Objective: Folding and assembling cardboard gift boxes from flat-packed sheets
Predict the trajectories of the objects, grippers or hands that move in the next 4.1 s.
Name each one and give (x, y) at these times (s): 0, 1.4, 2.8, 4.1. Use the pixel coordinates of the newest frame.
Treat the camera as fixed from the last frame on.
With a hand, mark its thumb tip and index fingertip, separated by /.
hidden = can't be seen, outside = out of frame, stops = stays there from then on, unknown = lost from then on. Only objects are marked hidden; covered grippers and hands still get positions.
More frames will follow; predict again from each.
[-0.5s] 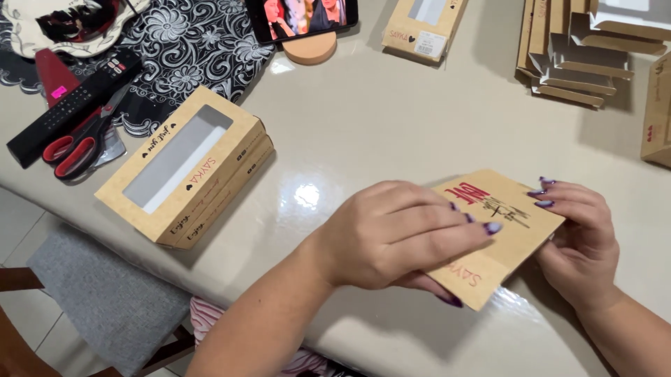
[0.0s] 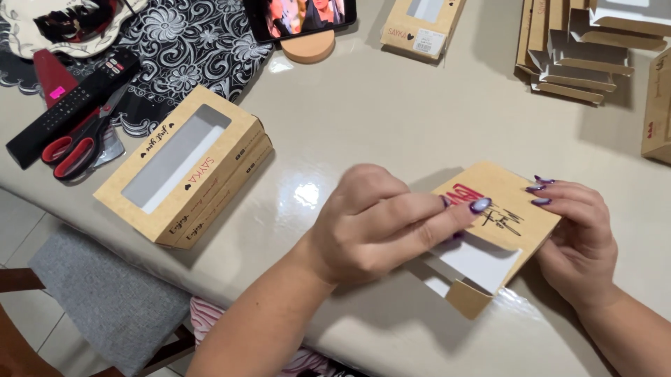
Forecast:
kraft cardboard gift box with window: (482, 230) (510, 215) (491, 162) (478, 195)
left hand: (442, 227)/(466, 210) (425, 198)/(436, 161) (444, 210)/(441, 197) (451, 206)/(454, 199)
right hand: (526, 221)/(546, 207) (549, 206)/(583, 194) (557, 215)/(573, 195) (514, 237)/(493, 209)

